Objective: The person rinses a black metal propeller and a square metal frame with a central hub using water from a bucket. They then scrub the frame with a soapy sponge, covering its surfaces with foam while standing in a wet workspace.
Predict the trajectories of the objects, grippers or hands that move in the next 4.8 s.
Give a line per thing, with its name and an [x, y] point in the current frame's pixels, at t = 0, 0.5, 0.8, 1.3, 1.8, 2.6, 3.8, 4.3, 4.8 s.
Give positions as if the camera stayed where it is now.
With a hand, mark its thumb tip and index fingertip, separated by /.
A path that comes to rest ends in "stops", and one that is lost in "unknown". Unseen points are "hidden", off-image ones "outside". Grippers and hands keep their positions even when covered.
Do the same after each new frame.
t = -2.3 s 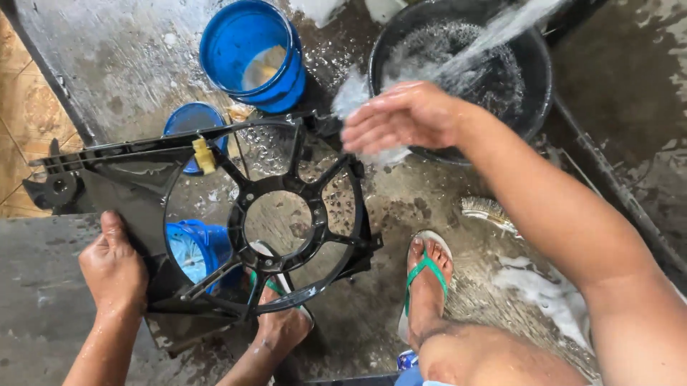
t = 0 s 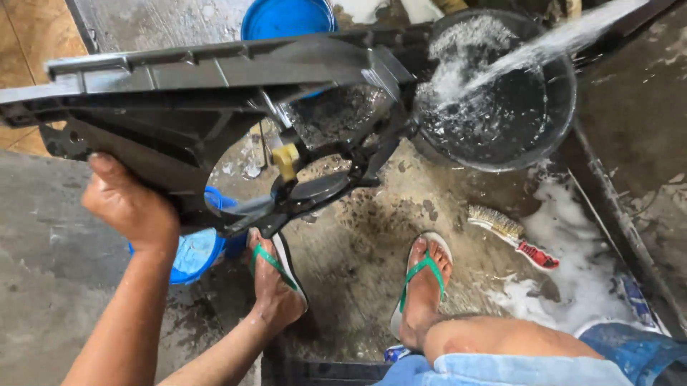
black square fan shroud frame: [252, 129] [262, 207] [241, 212] [238, 232] [234, 216] [210, 212] [235, 197] [200, 187] [204, 189]
blue bucket of soapy water: [288, 27] [288, 27] [288, 27] [285, 43] [327, 75] [346, 98] stops
yellow sponge: [302, 58] [302, 58] [302, 58] [302, 58] [302, 58] [337, 90] [290, 106] [253, 253] [241, 269]
left hand: [96, 163]/[132, 191] [137, 139]/[180, 182] [191, 148]/[210, 186] [165, 197]/[98, 130] [198, 232]/[190, 181] [170, 272]/[180, 233] [263, 276]/[254, 261] [226, 258]/[218, 247] [222, 249]/[208, 233]

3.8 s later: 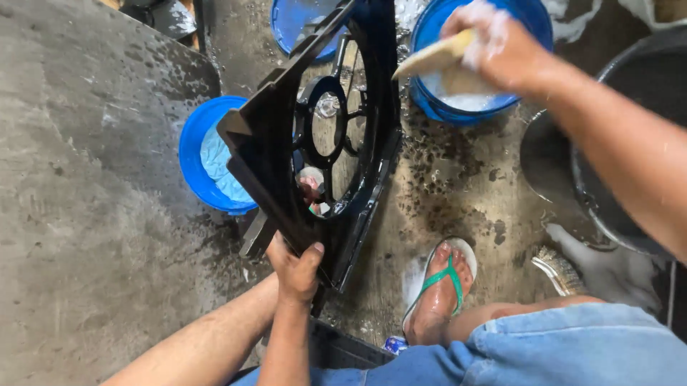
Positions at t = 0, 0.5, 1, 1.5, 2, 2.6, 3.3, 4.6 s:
black square fan shroud frame: [313, 139] [282, 114] [290, 124] [289, 124] [280, 123] [282, 116] [307, 120] [281, 116]
yellow sponge: [445, 62] [330, 234] [322, 263] [369, 197] [327, 260] [344, 241] [369, 136] [312, 223]
left hand: [316, 240]/[310, 219] [287, 210]/[278, 190] [288, 202]/[278, 178] [283, 195]/[283, 180] [281, 190]/[279, 177] [285, 194]/[283, 177] [313, 214]/[309, 193] [273, 185]/[279, 175]
right hand: [468, 57]/[445, 45] [361, 237]/[332, 217] [336, 268]/[329, 256] [374, 199]/[356, 191] [351, 253]/[332, 246] [356, 252]/[345, 244] [379, 136]/[373, 132] [334, 251]/[318, 241]

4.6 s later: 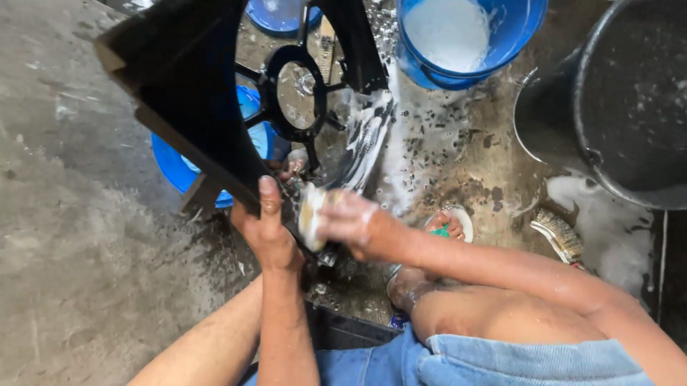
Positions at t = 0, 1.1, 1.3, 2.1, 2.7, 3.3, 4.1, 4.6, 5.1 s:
black square fan shroud frame: [268, 102] [275, 103] [283, 102] [296, 93] [289, 91] [287, 95] [327, 169] [322, 163] [323, 154]
yellow sponge: [316, 216] [333, 201] [346, 144] [356, 154] [382, 110] [386, 99] [382, 137] [379, 168] [354, 216]
left hand: [267, 179]/[272, 168] [267, 176]/[274, 172] [277, 173]/[274, 163] [288, 176]/[280, 163] [285, 170]/[272, 153] [284, 167]/[277, 155] [236, 209]/[238, 133] [274, 198]/[276, 160] [283, 199]/[270, 153]
right hand: [336, 242]/[318, 234] [356, 217]/[326, 205] [367, 153]/[347, 143] [383, 173]/[355, 150] [386, 118]/[383, 114] [393, 122]/[385, 113] [447, 55]/[451, 57] [400, 170]/[388, 159] [375, 224]/[368, 223]

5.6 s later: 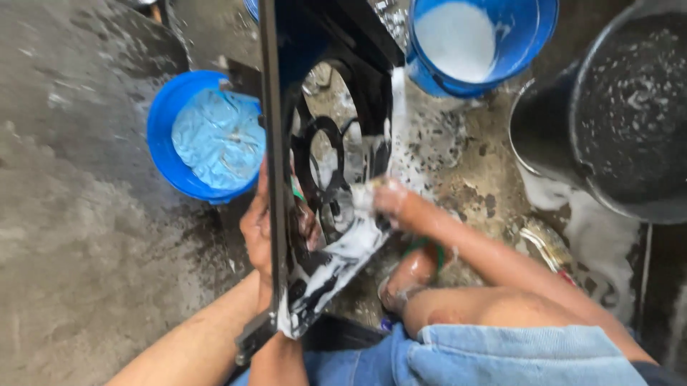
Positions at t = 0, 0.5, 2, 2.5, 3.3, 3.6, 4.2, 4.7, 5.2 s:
black square fan shroud frame: [322, 161] [326, 161] [298, 145] [323, 146] [352, 165] [358, 170] [367, 171] [354, 167] [356, 180]
yellow sponge: [367, 196] [383, 209] [361, 223] [355, 279] [378, 245] [383, 211] [390, 205] [381, 180] [378, 159]
left hand: [280, 205]/[270, 154] [282, 214]/[272, 158] [98, 62]/[254, 37] [310, 140]/[244, 78] [344, 125]/[297, 110] [351, 126]/[300, 108] [354, 128]/[303, 105] [345, 128]/[299, 108] [357, 129]/[304, 107]
right hand: [386, 202]/[369, 195] [395, 220]/[389, 215] [356, 227]/[355, 217] [356, 279]/[347, 266] [398, 244]/[380, 243] [390, 222]/[375, 228] [409, 211]/[387, 210] [401, 194]/[392, 186] [398, 187]/[387, 178]

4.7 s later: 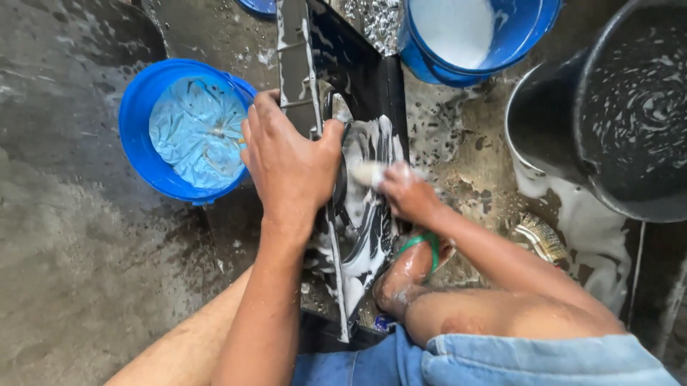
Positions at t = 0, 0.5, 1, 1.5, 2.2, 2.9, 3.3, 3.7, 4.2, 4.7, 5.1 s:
black square fan shroud frame: [341, 166] [343, 180] [352, 171] [347, 170] [348, 177] [346, 186] [347, 185] [351, 179] [348, 177] [348, 184] [357, 190]
yellow sponge: [370, 174] [367, 152] [363, 239] [391, 205] [394, 213] [396, 88] [392, 77] [394, 73] [396, 217] [379, 118] [384, 90]
left hand: [330, 124]/[278, 102] [343, 125]/[284, 101] [338, 127]/[285, 101] [335, 127]/[280, 101] [332, 142]/[281, 112] [333, 149]/[281, 117] [341, 149]/[285, 116] [341, 148]/[286, 117] [338, 145]/[285, 114] [343, 143]/[288, 112] [349, 144]/[293, 110]
right hand: [391, 188]/[382, 180] [388, 181]/[376, 172] [381, 249]/[378, 247] [392, 215]/[398, 217] [398, 225]/[400, 219] [398, 109]/[398, 101] [397, 108]/[398, 93] [397, 97]/[398, 73] [408, 227]/[405, 219] [382, 135]/[381, 130] [379, 97]/[393, 70]

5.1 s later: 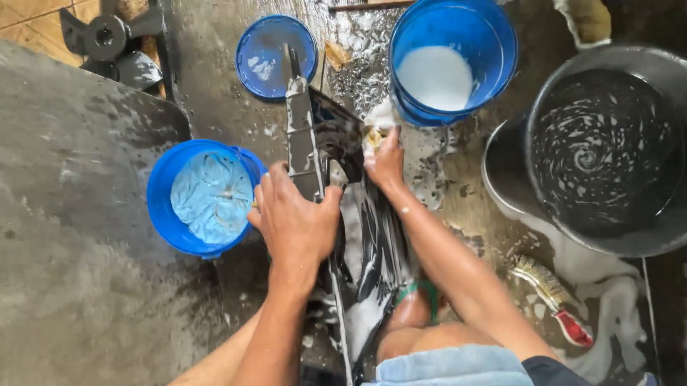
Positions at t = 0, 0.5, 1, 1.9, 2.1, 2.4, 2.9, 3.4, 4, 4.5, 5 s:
black square fan shroud frame: [343, 225] [342, 220] [346, 219] [340, 214] [344, 223] [342, 215] [339, 219] [340, 221] [340, 223] [343, 210] [348, 207]
yellow sponge: [375, 139] [339, 108] [342, 98] [334, 148] [341, 154] [351, 150] [351, 152] [364, 125] [358, 133] [348, 161] [335, 198]
left hand: [334, 186]/[286, 160] [335, 185]/[288, 160] [341, 186]/[292, 159] [337, 175]/[286, 163] [340, 166]/[284, 163] [338, 168]/[287, 163] [331, 169]/[284, 163] [334, 175]/[286, 168] [300, 161]/[288, 164] [289, 153]/[274, 134] [312, 145]/[299, 140]
right hand: [370, 146]/[380, 123] [331, 108]/[341, 96] [326, 112]/[330, 94] [328, 177]/[328, 171] [335, 173]/[333, 171] [344, 168]/[345, 167] [357, 169]/[355, 165] [368, 143]/[361, 133] [349, 148]/[352, 124] [324, 226]/[320, 200] [317, 192]/[316, 168]

